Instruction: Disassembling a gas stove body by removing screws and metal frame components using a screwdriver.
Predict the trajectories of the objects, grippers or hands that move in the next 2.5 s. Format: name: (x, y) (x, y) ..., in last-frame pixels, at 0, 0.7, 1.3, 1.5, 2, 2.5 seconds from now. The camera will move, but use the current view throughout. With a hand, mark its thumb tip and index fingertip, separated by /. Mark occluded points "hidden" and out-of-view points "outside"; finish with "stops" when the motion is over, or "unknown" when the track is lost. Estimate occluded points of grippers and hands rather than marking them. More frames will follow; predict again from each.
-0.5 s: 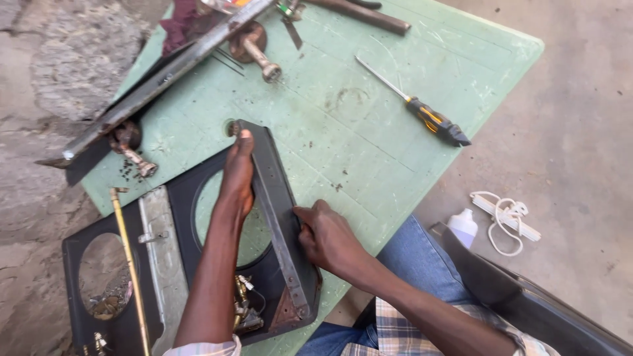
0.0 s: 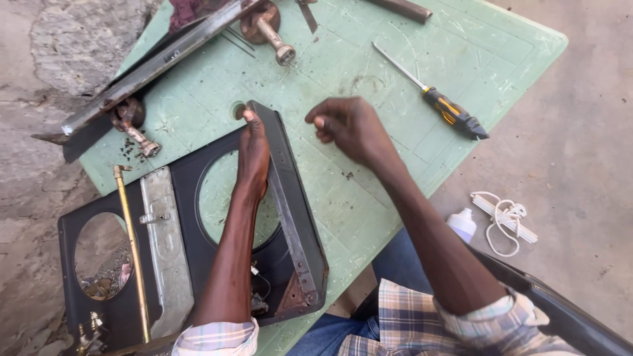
black metal gas stove body: (193, 237) (185, 238) (182, 236) (179, 236) stops
left hand: (248, 104)/(254, 111) (247, 115)/(263, 116) (247, 117)/(275, 126) (245, 114)/(254, 141) (245, 116)/(260, 133) (241, 114)/(264, 118)
right hand: (316, 125)/(308, 121) (283, 120)/(290, 118) (283, 125)/(289, 126) (282, 125)/(288, 126) (284, 129)/(282, 125) (277, 126)/(279, 122)

